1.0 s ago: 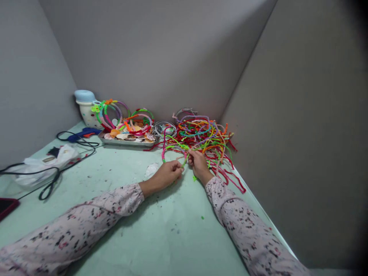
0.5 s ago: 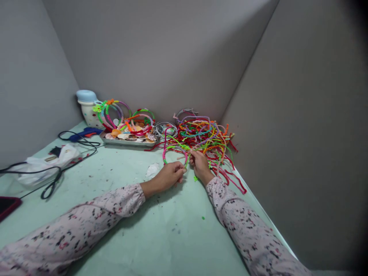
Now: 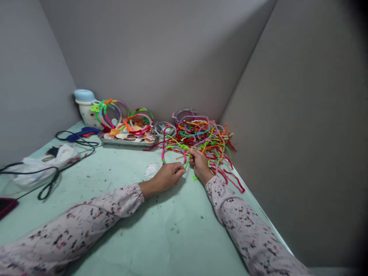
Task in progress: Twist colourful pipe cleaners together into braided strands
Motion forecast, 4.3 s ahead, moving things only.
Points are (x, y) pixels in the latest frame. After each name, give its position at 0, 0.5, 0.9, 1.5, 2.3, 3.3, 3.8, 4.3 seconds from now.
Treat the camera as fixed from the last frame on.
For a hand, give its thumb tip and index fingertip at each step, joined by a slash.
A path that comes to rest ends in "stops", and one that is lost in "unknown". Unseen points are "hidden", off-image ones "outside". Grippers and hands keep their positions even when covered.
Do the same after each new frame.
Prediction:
left hand: (185, 171)/(182, 177) (184, 166)/(186, 173) (185, 174)/(186, 177) (189, 176)/(187, 179) (190, 182)/(187, 184) (190, 179)/(186, 183) (184, 174)/(186, 180) (188, 183)/(188, 187)
right hand: (190, 149)/(190, 154) (194, 146)/(194, 152) (195, 146)/(195, 152) (195, 146)/(195, 151) (195, 146)/(196, 152) (198, 146)/(198, 149) stops

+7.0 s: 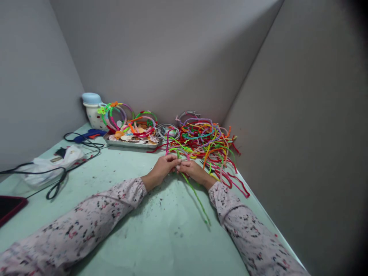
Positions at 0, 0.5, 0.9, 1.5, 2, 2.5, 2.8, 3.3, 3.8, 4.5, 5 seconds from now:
green pipe cleaner: (191, 187) (195, 186) (202, 183) (203, 178) (198, 164) (196, 160) (194, 158) (193, 154) stops
left hand: (183, 160)/(179, 164) (181, 157)/(178, 160) (181, 157)/(180, 159) (180, 157)/(178, 159) (175, 155)/(174, 157) (174, 156)/(173, 158) (173, 156)/(173, 158) (177, 155)/(175, 156) stops
right hand: (177, 167)/(178, 173) (180, 166)/(181, 171) (184, 166)/(185, 171) (183, 164)/(183, 169) (180, 165)/(179, 159) (179, 163)/(180, 159) (180, 161)/(179, 160) (186, 153)/(186, 157) (185, 152)/(187, 158) (184, 156)/(183, 157) (186, 154)/(185, 159)

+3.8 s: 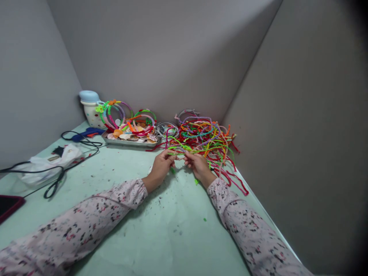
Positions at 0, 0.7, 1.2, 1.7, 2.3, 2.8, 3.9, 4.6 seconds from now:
left hand: (178, 154)/(176, 155) (175, 154)/(173, 157) (177, 154)/(175, 157) (176, 154)/(173, 157) (178, 155)/(176, 158) (174, 154)/(172, 154) (178, 155)/(178, 160) (186, 169)/(183, 166)

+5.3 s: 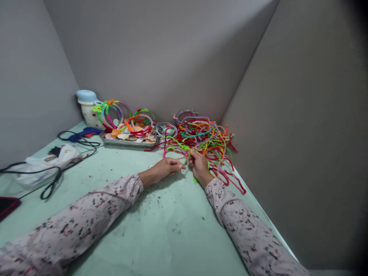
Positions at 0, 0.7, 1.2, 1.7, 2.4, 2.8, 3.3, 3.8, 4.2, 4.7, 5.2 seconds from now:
green pipe cleaner: (190, 153) (192, 152) (193, 151) (196, 154) (197, 156) (199, 156) (200, 155) (201, 155) (204, 152) (207, 154) (204, 149)
right hand: (190, 149)/(190, 155) (194, 148)/(192, 153) (196, 146)/(194, 151) (201, 145)/(198, 148) (204, 146)/(201, 150) (211, 144)/(207, 150) (210, 144)/(207, 149) (214, 142)/(209, 147) (215, 140)/(211, 145) (224, 140)/(220, 145) (212, 139)/(206, 143)

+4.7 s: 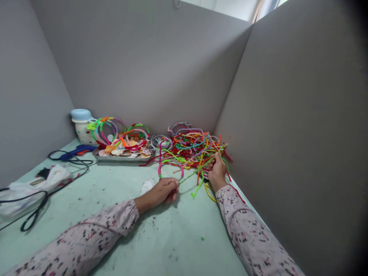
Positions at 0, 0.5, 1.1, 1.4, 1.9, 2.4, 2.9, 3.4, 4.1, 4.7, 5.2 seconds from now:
green pipe cleaner: (201, 167) (197, 162) (189, 166) (190, 166) (190, 166) (195, 163) (194, 165) (195, 164) (196, 165) (199, 168) (205, 173)
left hand: (179, 183)/(177, 192) (178, 177)/(176, 186) (172, 173)/(174, 181) (173, 178)/(173, 181) (172, 177)/(172, 182) (172, 175)/(171, 180) (171, 181)/(173, 177) (173, 180)/(175, 176) (174, 175)/(172, 174) (173, 175)/(174, 171) (173, 174)/(174, 170)
right hand: (217, 152)/(214, 157) (205, 152)/(199, 155) (178, 171)/(177, 175) (177, 173)/(175, 176) (176, 173)/(175, 177) (186, 163)/(185, 168) (181, 168)/(181, 173) (181, 167)/(179, 168) (179, 168)/(180, 167) (177, 169)/(179, 168) (175, 171)/(177, 170)

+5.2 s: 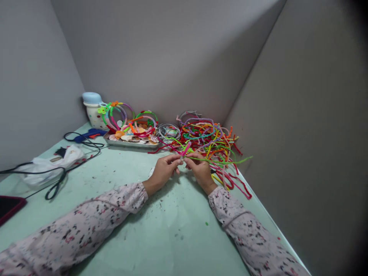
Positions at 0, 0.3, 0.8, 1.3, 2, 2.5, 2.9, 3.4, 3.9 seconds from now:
green pipe cleaner: (216, 163) (226, 170) (227, 179) (218, 203) (212, 201) (209, 203) (211, 203) (212, 203) (202, 210)

